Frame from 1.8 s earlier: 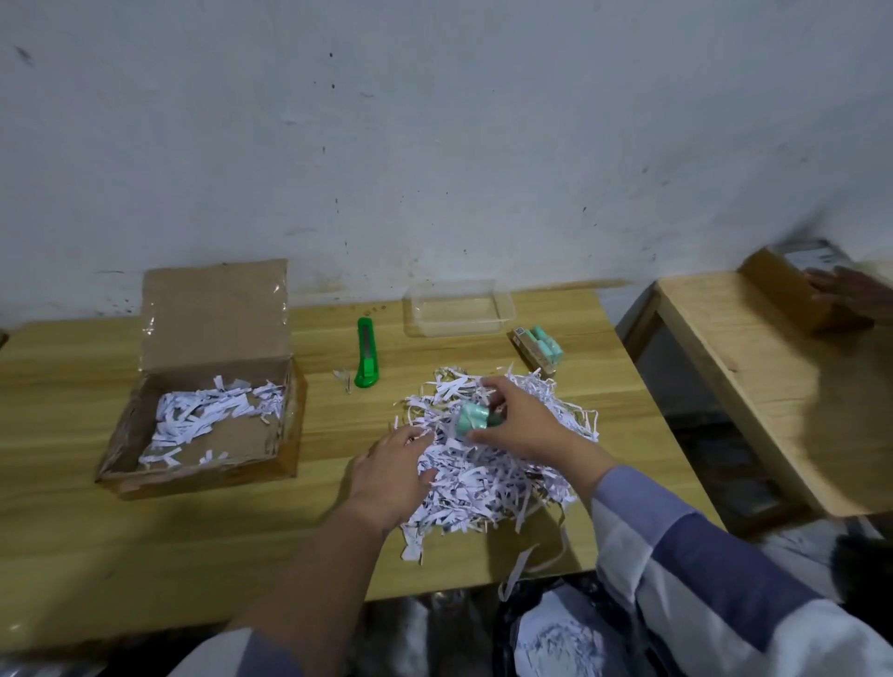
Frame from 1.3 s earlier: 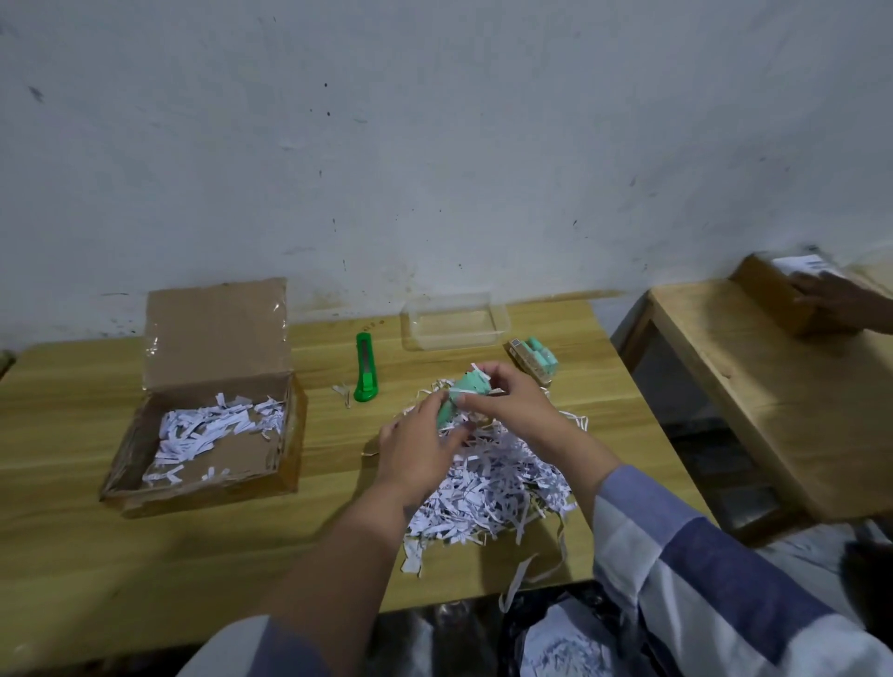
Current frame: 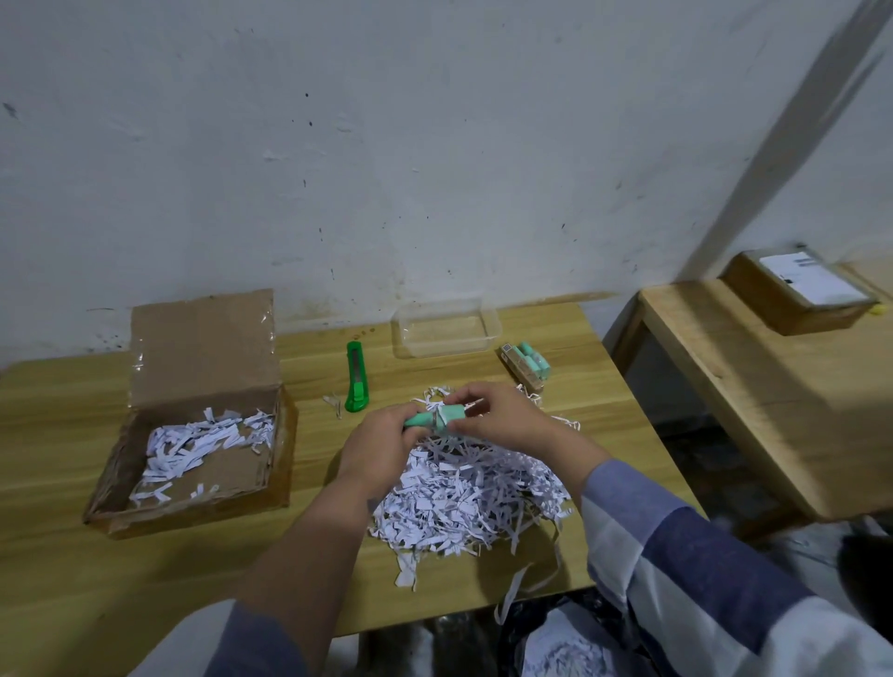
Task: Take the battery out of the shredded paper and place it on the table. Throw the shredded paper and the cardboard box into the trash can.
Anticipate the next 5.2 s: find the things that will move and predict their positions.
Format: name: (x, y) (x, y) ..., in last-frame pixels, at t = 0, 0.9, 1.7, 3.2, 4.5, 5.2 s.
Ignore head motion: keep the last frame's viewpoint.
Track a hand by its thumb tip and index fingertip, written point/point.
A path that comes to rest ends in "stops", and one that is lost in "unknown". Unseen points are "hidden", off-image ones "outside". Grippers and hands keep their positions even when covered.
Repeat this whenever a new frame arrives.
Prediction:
mint green battery pack: (435, 417) (540, 374) (554, 368) stops
pile of white shredded paper: (467, 486) (467, 486) (488, 462) (506, 428) outside outside
left hand: (428, 427)/(437, 418) (429, 424)/(440, 416) (464, 439)/(458, 414) (495, 442)/(488, 398) outside/(592, 657) outside/(668, 669)
right hand: (450, 426)/(444, 405) (536, 373)/(546, 367) (561, 363)/(573, 362) (520, 422)/(522, 392) outside outside/(713, 669)

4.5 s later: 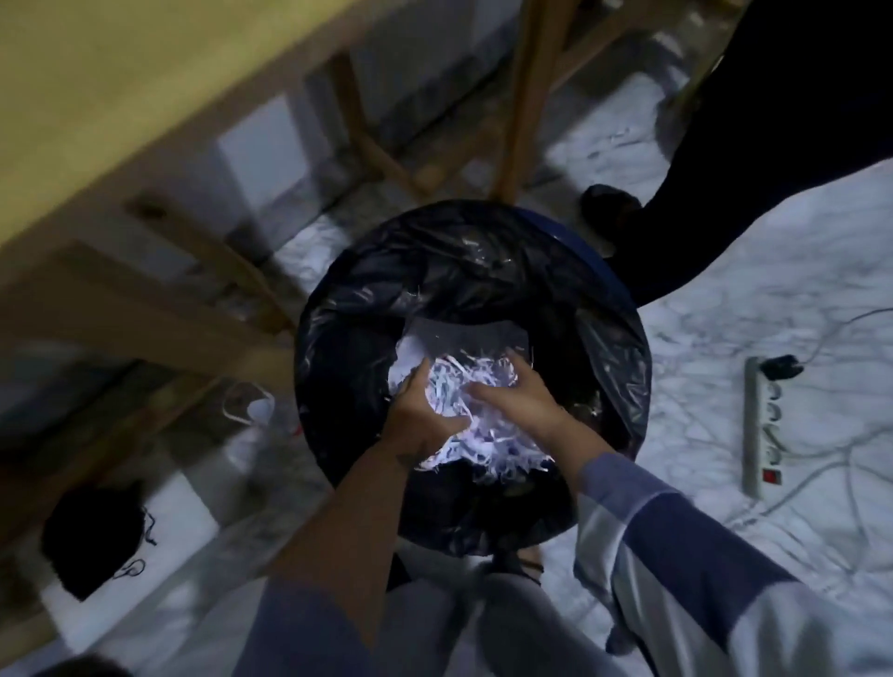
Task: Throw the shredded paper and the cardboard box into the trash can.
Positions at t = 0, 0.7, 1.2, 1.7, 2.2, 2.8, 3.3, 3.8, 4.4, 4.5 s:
pile of white shredded paper: (474, 415) (445, 404) stops
left hand: (472, 419)/(430, 359) (437, 345)/(418, 300) unknown
right hand: (458, 386)/(499, 348) (495, 269)/(484, 240) unknown

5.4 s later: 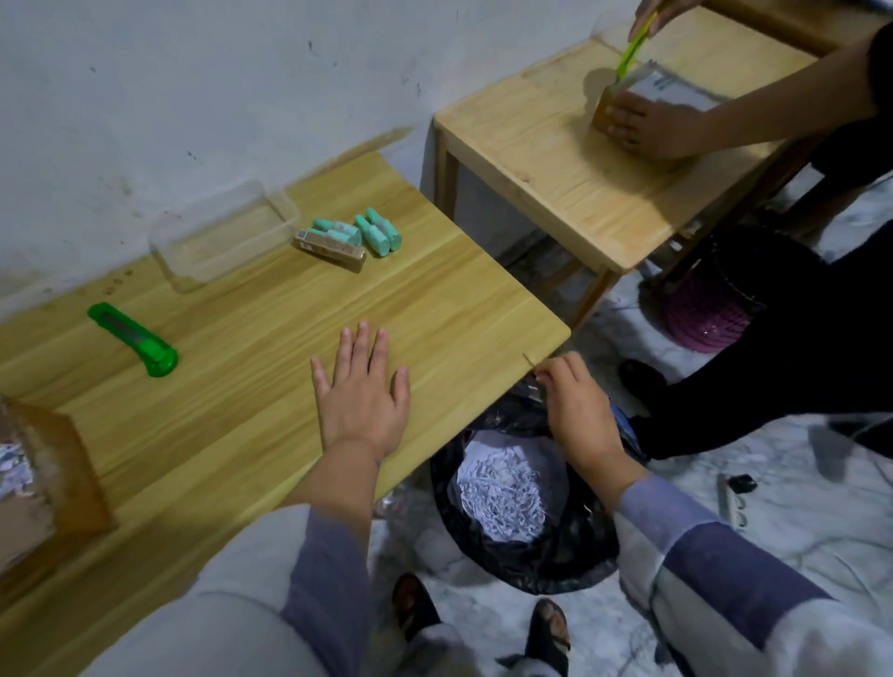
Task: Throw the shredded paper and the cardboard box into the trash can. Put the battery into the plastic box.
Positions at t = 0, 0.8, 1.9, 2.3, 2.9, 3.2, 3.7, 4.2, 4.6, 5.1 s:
brown cardboard box: (42, 489) (42, 489) outside (19, 500) (36, 519) (93, 493) (462, 406) (616, 464) (550, 491) (519, 485)
left hand: (399, 364)/(377, 326) (398, 374)/(379, 333) outside outside outside outside (379, 422)/(346, 368) (585, 456)/(560, 415) (520, 481)/(505, 448) (527, 476)/(517, 462)
right hand: (546, 379)/(544, 379) (552, 396)/(533, 391) outside/(2, 415) outside/(8, 407) (13, 459)/(8, 414) (102, 441)/(96, 387) (542, 377)/(535, 326) (717, 440)/(704, 406) (608, 459)/(603, 438) (577, 466)/(571, 445)

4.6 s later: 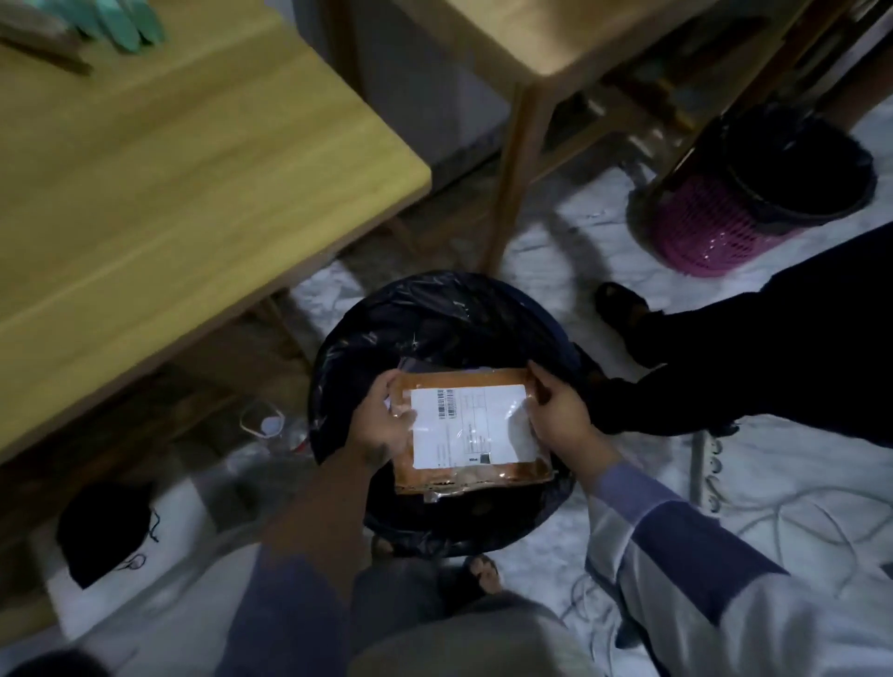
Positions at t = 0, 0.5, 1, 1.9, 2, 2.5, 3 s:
mint green battery pack: (128, 20) (128, 20) (128, 20) (117, 17) (128, 17) outside outside
mint green battery pack: (73, 11) (73, 11) (73, 11) (73, 11) (73, 11) outside outside
brown battery pack: (39, 34) (39, 34) (39, 34) (39, 34) (39, 34) outside outside
brown cardboard box: (470, 430) (440, 423) (440, 423) hidden hidden hidden hidden
left hand: (408, 417)/(397, 375) (407, 410)/(404, 392) (124, 263)/(153, 235) outside outside outside outside
right hand: (528, 390)/(528, 363) (477, 397)/(478, 372) (329, 235)/(340, 212) outside outside outside outside

